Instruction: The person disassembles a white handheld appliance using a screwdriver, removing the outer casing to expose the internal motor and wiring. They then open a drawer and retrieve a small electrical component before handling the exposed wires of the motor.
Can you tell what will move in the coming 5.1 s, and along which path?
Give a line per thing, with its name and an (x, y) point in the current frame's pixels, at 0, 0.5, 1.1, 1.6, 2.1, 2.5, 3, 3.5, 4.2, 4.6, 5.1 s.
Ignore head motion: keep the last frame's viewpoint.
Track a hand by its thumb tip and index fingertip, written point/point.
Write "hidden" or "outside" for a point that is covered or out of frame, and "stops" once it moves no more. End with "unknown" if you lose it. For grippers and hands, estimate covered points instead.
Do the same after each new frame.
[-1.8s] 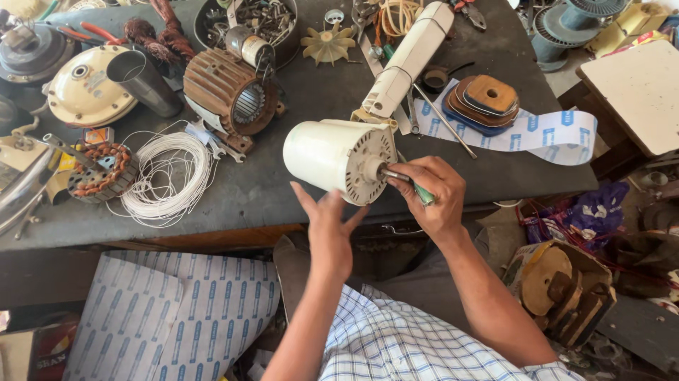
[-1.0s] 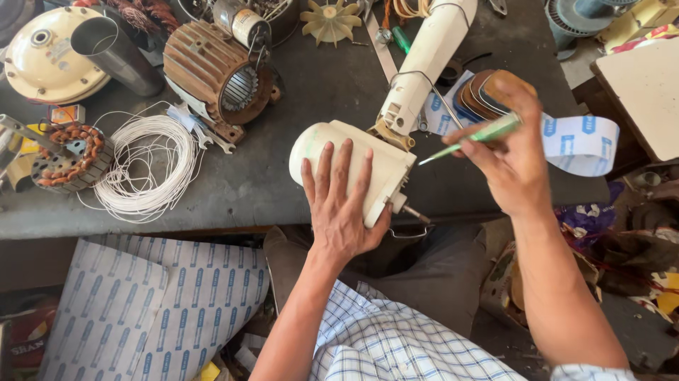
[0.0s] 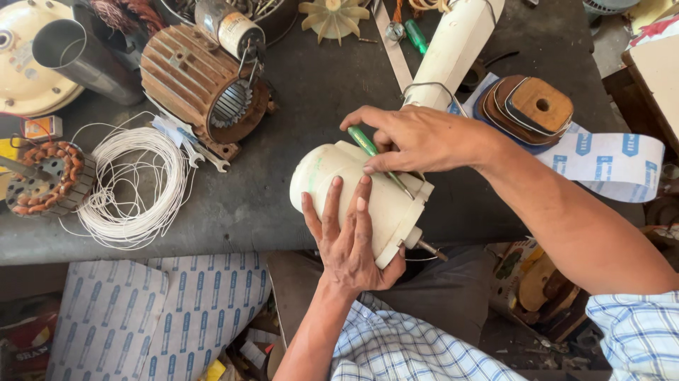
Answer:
green-handled screwdriver: (377, 157) (371, 151) (423, 141) (472, 162) (494, 183) (491, 177) (497, 182) (432, 143) (375, 175) (353, 176) (336, 181)
white plastic motor casing: (355, 196) (352, 193) (352, 195) (358, 198) (359, 203) (359, 200) (361, 202) (353, 204) (343, 206) stops
fan motor with long white arm: (420, 108) (414, 110) (406, 134) (413, 139) (415, 145) (417, 146) (419, 148) (409, 150) (408, 132) (401, 137) (399, 143)
left hand: (392, 238)/(358, 193) (400, 247)/(356, 192) (404, 251)/(367, 189) (411, 249)/(374, 187) (410, 249)/(377, 189) (408, 234)/(390, 169) (397, 230)/(385, 172) (387, 227)/(373, 159) (378, 230)/(338, 165) (371, 231)/(311, 175) (357, 220)/(291, 182)
right hand: (365, 169)/(348, 124) (362, 157)/(351, 123) (406, 141)/(423, 98) (456, 159)/(501, 129) (480, 176)/(534, 157) (464, 178)/(530, 150) (477, 181)/(546, 157) (420, 140)/(437, 88) (353, 188)/(357, 126) (340, 187)/(336, 134) (329, 189)/(324, 153)

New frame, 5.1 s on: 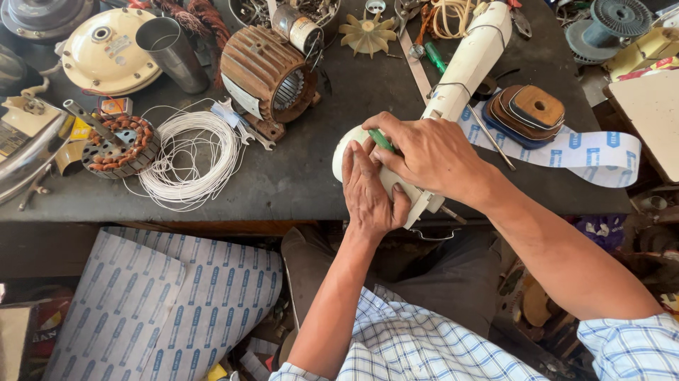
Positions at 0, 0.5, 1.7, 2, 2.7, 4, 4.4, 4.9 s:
green-handled screwdriver: (384, 145) (383, 159) (388, 152) (379, 156) (381, 159) (475, 190) (627, 112) (546, 200)
white plastic motor casing: (384, 169) (383, 171) (385, 172) (386, 172) (386, 174) (396, 168) (405, 164) (402, 169)
fan motor with long white arm: (438, 112) (437, 117) (438, 115) (437, 118) (437, 118) (449, 125) (450, 118) (459, 116)
left hand: (393, 186)/(350, 142) (388, 182)/(338, 146) (386, 176)/(334, 152) (383, 181)/(326, 156) (379, 180)/(327, 155) (427, 201)/(397, 137) (401, 219)/(421, 148) (415, 208)/(434, 138)
right hand: (378, 151)/(376, 122) (380, 164)/(365, 130) (383, 160)/(375, 124) (373, 166)/(369, 128) (377, 165)/(369, 133) (456, 189)/(485, 163) (587, 138)/(622, 80) (542, 194)/(557, 162)

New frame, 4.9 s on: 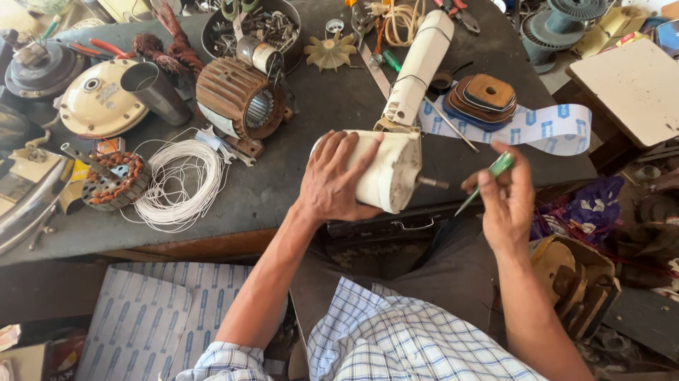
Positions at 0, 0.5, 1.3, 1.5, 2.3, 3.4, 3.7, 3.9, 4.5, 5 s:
green-handled screwdriver: (488, 180) (464, 187) (337, 193) (333, 192) (325, 191) (297, 176) (275, 170) (292, 170) (322, 183) (312, 179)
white plastic motor casing: (359, 167) (364, 181) (334, 178) (333, 180) (321, 185) (327, 182) (335, 184) stops
fan motor with long white arm: (400, 114) (385, 109) (351, 122) (351, 123) (331, 129) (332, 126) (339, 110) (334, 118) (336, 127) (334, 125)
left hand: (379, 204)/(379, 135) (380, 188)/(316, 130) (307, 177)/(286, 176) (311, 180)/(287, 182) (289, 176)/(262, 147) (292, 175)/(243, 152) (294, 177)/(240, 152) (295, 177)/(242, 152) (295, 177)/(251, 151) (297, 178)/(252, 150)
right hand: (482, 175)/(493, 145) (456, 185)/(467, 179) (329, 194)/(322, 185) (327, 194)/(317, 187) (317, 194)/(298, 180) (306, 189)/(284, 173) (268, 174)/(264, 163) (287, 182)/(281, 164) (321, 191)/(299, 176) (324, 187)/(300, 176)

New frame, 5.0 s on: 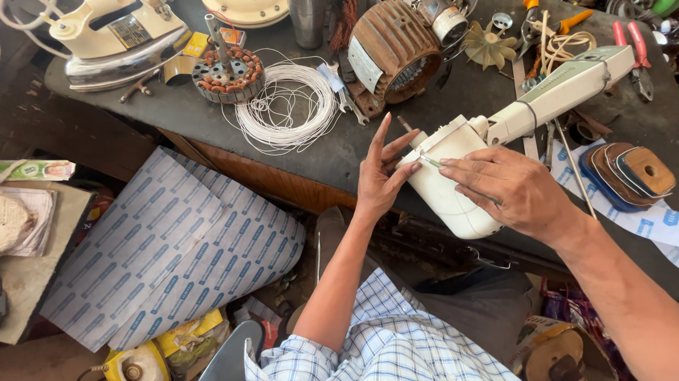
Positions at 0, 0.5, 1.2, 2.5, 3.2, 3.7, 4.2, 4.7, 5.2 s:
green-handled screwdriver: (454, 178) (434, 169) (430, 168) hidden (504, 165) (503, 167) (504, 160) (493, 169) (508, 122)
white plastic motor casing: (458, 184) (457, 184) (464, 180) (473, 181) (472, 185) (474, 188) (473, 188) (464, 191) (471, 187)
fan motor with long white arm: (495, 130) (497, 129) (497, 132) (507, 129) (512, 127) (512, 127) (507, 124) (509, 127) (542, 99)
left hand: (421, 164)/(388, 114) (422, 167)/(384, 112) (422, 164)/(386, 112) (420, 164)/(385, 109) (428, 173)/(389, 114) (446, 157)/(416, 105) (443, 147)/(414, 107) (434, 152)/(404, 109) (437, 152)/(405, 107)
right hand: (460, 191)/(444, 168) (449, 190)/(431, 169) (442, 190)/(429, 168) (412, 200)/(407, 184) (488, 173)/(489, 150) (489, 178)/(483, 151) (491, 169)/(477, 148) (475, 174)/(468, 146) (490, 132)/(473, 126)

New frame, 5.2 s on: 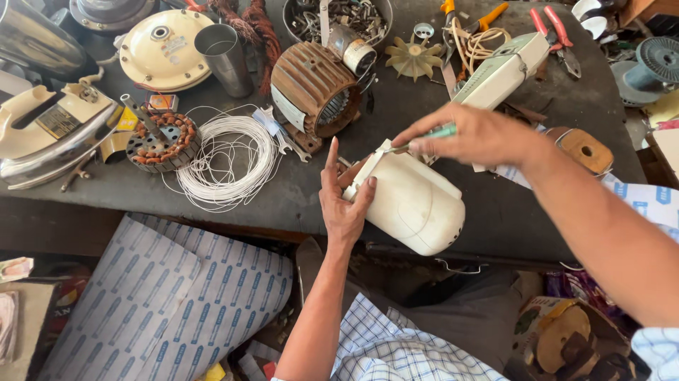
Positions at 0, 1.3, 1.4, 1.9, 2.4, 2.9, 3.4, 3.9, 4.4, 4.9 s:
green-handled screwdriver: (430, 137) (412, 191) (410, 190) (413, 186) (403, 134) (416, 190) (405, 193) (412, 169) (415, 177) (410, 151)
fan motor with long white arm: (456, 108) (431, 141) (430, 139) (431, 141) (427, 147) (431, 142) (431, 141) (430, 138) (428, 136) (429, 125)
left hand: (375, 177)/(333, 140) (383, 171)/(349, 127) (380, 168)/(347, 128) (375, 164)/(344, 130) (372, 163)/(344, 131) (374, 162)/(344, 129) (372, 163)/(344, 130) (371, 165)/(339, 128) (371, 167)/(335, 127) (372, 168)/(333, 128)
right hand: (414, 150)/(401, 145) (411, 213)/(419, 180) (411, 213)/(419, 182) (412, 200)/(417, 174) (407, 120)/(413, 118) (417, 204)/(415, 178) (406, 209)/(408, 185) (417, 184)/(412, 161) (416, 190)/(408, 164) (417, 162)/(406, 143)

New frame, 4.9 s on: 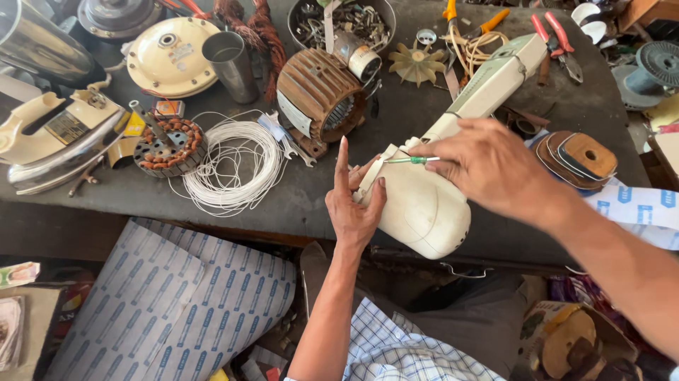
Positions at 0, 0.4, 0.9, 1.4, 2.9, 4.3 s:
green-handled screwdriver: (418, 160) (401, 149) (475, 175) (503, 200) (620, 160) outside
white plastic motor casing: (420, 206) (419, 206) (423, 205) (442, 221) (530, 167) (584, 203)
fan motor with long white arm: (437, 133) (430, 153) (442, 143) (443, 148) (418, 135) (435, 155)
left hand: (380, 176)/(342, 136) (378, 178)/(333, 137) (373, 174)/(338, 139) (364, 168)/(342, 136) (334, 141)/(322, 124) (375, 181)/(365, 154)
right hand: (425, 171)/(414, 151) (419, 145)/(408, 135) (428, 256)/(465, 182) (444, 274)/(492, 198) (522, 204)/(600, 168) (555, 253)/(657, 233)

